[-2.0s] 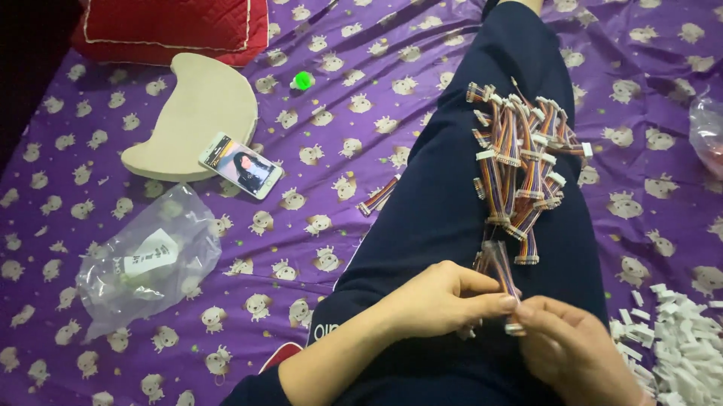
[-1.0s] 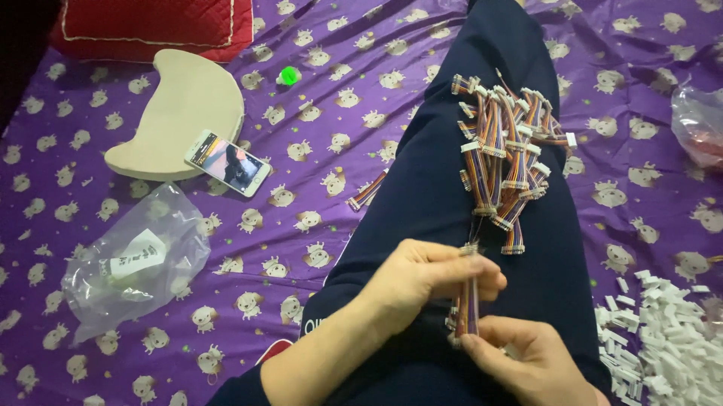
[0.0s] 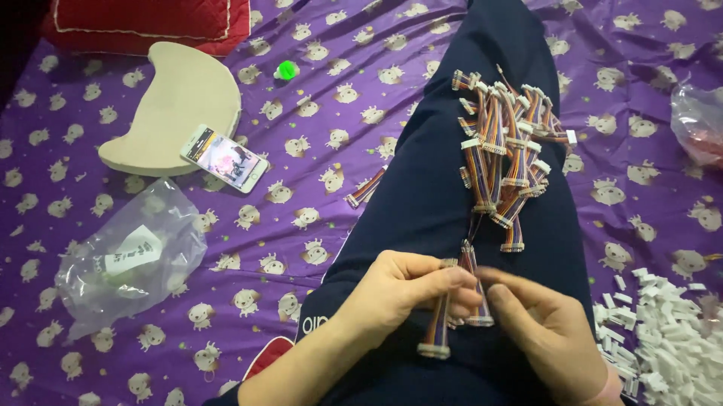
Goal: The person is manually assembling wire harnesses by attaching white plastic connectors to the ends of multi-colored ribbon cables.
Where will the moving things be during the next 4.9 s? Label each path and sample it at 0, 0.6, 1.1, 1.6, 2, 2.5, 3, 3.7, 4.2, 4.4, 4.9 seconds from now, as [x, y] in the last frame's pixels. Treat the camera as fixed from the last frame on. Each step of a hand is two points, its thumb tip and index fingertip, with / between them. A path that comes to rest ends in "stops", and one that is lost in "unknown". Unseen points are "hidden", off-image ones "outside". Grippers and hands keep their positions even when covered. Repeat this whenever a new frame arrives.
multi-colored ribbon cable: [441, 310] [448, 313] [449, 337] [450, 337] [455, 330] [460, 323] [453, 299] [446, 308] [453, 329] [454, 330] [424, 330]
handful of white plastic connectors: hidden [521, 326] [523, 317] [526, 308] [519, 310] [511, 313] [503, 316] [507, 322] [502, 328] [506, 335] [516, 330]
left hand: [465, 276]/[476, 284] [469, 275]/[482, 284] [489, 317]/[488, 337] [495, 307]/[487, 334] [488, 306]/[477, 324] [485, 305]/[480, 328] [461, 290]/[463, 311] [461, 313]/[466, 328] [462, 338]/[469, 348] [460, 340]/[470, 344] [452, 331]/[450, 346]
right hand: [493, 294]/[477, 274] [476, 325]/[464, 299] [481, 296]/[468, 298] [487, 289]/[476, 291] [494, 286]/[483, 285] [490, 286]/[477, 284] [510, 286]/[475, 274] [473, 304]/[462, 290] [467, 310]/[450, 298] [464, 322]/[448, 313] [472, 317]/[460, 312]

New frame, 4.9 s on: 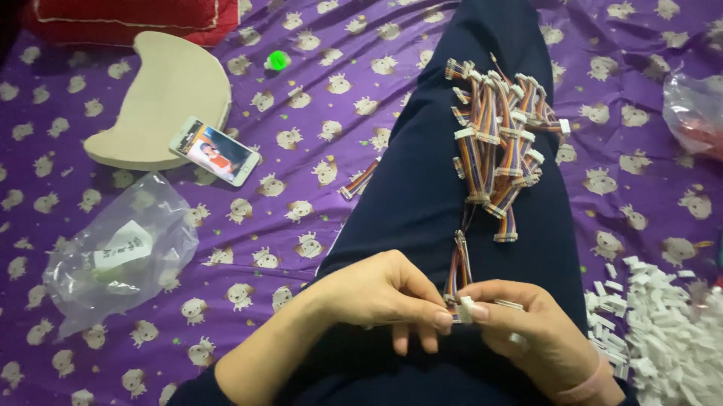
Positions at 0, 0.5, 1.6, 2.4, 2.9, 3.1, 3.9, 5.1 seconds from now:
multi-colored ribbon cable: [420, 320] [409, 315] [401, 312] [401, 311] [400, 312] [400, 312] [401, 310] [429, 300]
handful of white plastic connectors: [512, 319] [510, 319] [505, 317] [505, 317] [505, 318] [505, 318] [506, 317] [502, 302]
left hand: [449, 320]/[447, 335] [447, 317]/[444, 330] [445, 312]/[434, 325] stops
right hand: [468, 306]/[457, 302] [466, 307]/[455, 301] [462, 301]/[449, 294] stops

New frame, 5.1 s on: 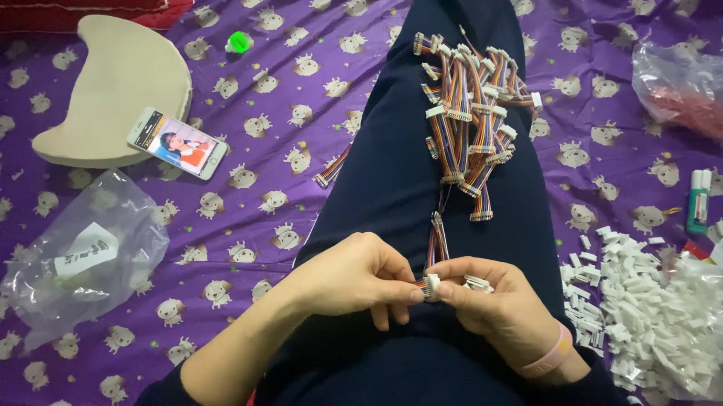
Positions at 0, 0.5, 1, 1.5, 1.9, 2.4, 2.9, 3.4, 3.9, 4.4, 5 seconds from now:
multi-colored ribbon cable: [407, 289] [413, 279] [418, 275] [421, 269] [419, 270] [416, 259] [451, 140] stops
multi-colored ribbon cable: hidden hidden hidden hidden hidden [441, 260] [443, 260] [451, 231] [439, 238] [429, 289] [426, 315]
handful of white plastic connectors: [479, 285] [474, 286] [478, 280] [478, 282] [477, 281] [483, 283] [489, 284] [495, 286] [490, 288] [495, 282] [500, 273]
white plastic connector: [433, 286] [431, 278] [437, 271] [435, 271] [434, 270] [430, 259] [443, 103] stops
left hand: [425, 296]/[414, 311] [424, 286]/[405, 305] [423, 281]/[409, 300] [425, 273]/[404, 292] [424, 274]/[414, 300] [421, 260]/[400, 271] [452, 252]/[446, 267] [465, 256]/[475, 255] [458, 256]/[471, 256] [451, 251]/[468, 256] [457, 285]/[465, 304]
right hand: [437, 288]/[428, 277] [430, 285]/[426, 274] [435, 273]/[431, 269] [432, 272]/[429, 266] [435, 272]/[429, 266] [462, 254]/[450, 254] [449, 284]/[453, 297] [456, 277]/[441, 280] [450, 279]/[453, 299] [476, 253]/[452, 253] [447, 260]/[440, 271]

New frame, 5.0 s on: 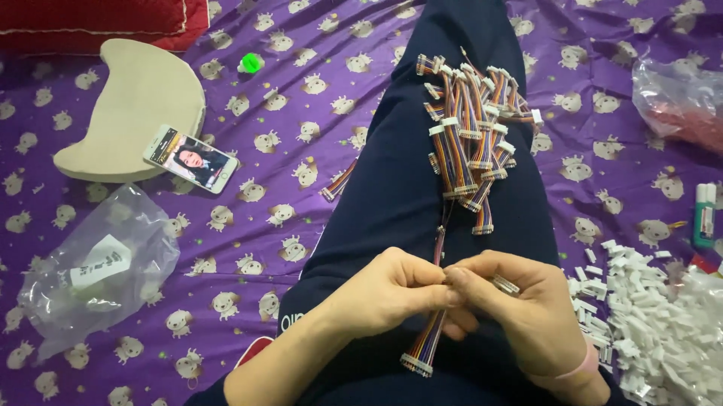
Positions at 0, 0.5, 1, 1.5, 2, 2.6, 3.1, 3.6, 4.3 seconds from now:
multi-colored ribbon cable: [433, 327] [426, 315] [439, 297] [433, 288] [427, 294] [430, 298] [430, 301] [431, 308] [418, 306]
handful of white plastic connectors: [505, 286] [506, 280] [493, 286] [482, 291] [482, 301] [487, 303] [488, 304] [490, 305] [494, 311]
white plastic connector: hidden hidden hidden hidden hidden [449, 271] [437, 287] [442, 296] [445, 296]
left hand: [462, 298]/[471, 317] [465, 284]/[457, 309] [456, 284]/[451, 300] [442, 287]/[447, 299] [441, 303]/[443, 322] [436, 305]/[441, 321] [436, 305]/[439, 322] [436, 313]/[438, 328] [425, 311]/[427, 324]
right hand: [453, 273]/[446, 284] [461, 261]/[455, 269] [469, 261]/[459, 261] [490, 265]/[454, 247] [464, 273]/[452, 259] [460, 271]/[444, 275] [447, 287]/[428, 288] [446, 303]/[431, 296] [448, 299]/[434, 291]

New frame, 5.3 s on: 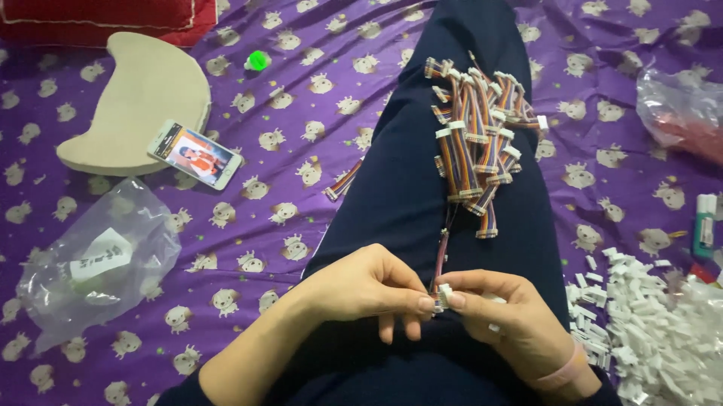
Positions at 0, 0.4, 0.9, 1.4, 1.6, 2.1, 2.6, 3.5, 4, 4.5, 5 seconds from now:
multi-colored ribbon cable: [420, 304] [419, 305] [418, 304] [421, 300] [420, 299] [422, 297] [422, 297] [416, 291] [428, 287] stops
handful of white plastic connectors: [495, 311] [498, 312] [497, 312] [496, 300] [492, 300] [488, 300] [485, 301] [492, 303] [495, 297] [484, 299] [478, 298]
left hand: [436, 308]/[431, 321] [435, 306]/[430, 320] [434, 304]/[429, 317] [436, 306]/[426, 322] [434, 308]/[423, 321] [432, 300]/[421, 315] [433, 302]/[417, 320] [431, 270]/[425, 295] [437, 293]/[428, 312] [433, 292]/[421, 313] [434, 286]/[418, 310]
right hand: [448, 298]/[436, 286] [451, 297]/[437, 286] [452, 298]/[439, 285] [450, 296]/[439, 286] [449, 296]/[438, 286] [446, 295]/[438, 286] [445, 295]/[439, 288] [448, 286]/[442, 280] [452, 283]/[448, 279] [442, 291]/[436, 285] [438, 288]/[434, 282]

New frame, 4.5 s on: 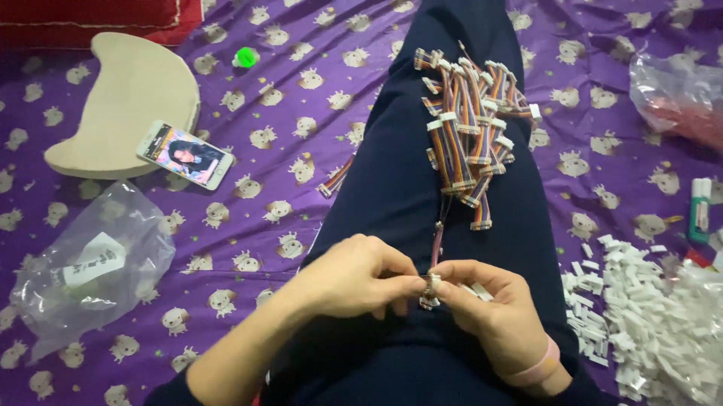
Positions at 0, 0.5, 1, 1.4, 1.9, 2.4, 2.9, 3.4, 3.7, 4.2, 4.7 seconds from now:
multi-colored ribbon cable: [416, 284] [418, 280] [422, 273] [421, 272] [433, 129] stops
multi-colored ribbon cable: hidden hidden hidden [441, 256] [436, 258] [418, 255] [427, 253] [419, 279] [416, 313] [416, 325] [414, 318]
white plastic connector: [435, 283] [434, 280] [439, 273] [439, 274] [428, 94] stops
left hand: [425, 287]/[413, 308] [426, 281]/[411, 305] [427, 274]/[411, 285] [436, 276]/[420, 298] [445, 274]/[417, 266] [405, 255]/[394, 284] [437, 276]/[449, 271] [428, 248]/[443, 250] [435, 276]/[453, 275] [443, 298]/[448, 315] [444, 286]/[431, 319]
right hand: [435, 285]/[430, 279] [431, 283]/[427, 276] [440, 273]/[435, 265] [443, 274]/[436, 268] [447, 281]/[445, 290] [426, 289]/[412, 308] [429, 295]/[415, 301] [418, 318]/[412, 329] [454, 276]/[436, 275] [446, 265]/[424, 281] [446, 266]/[444, 267]

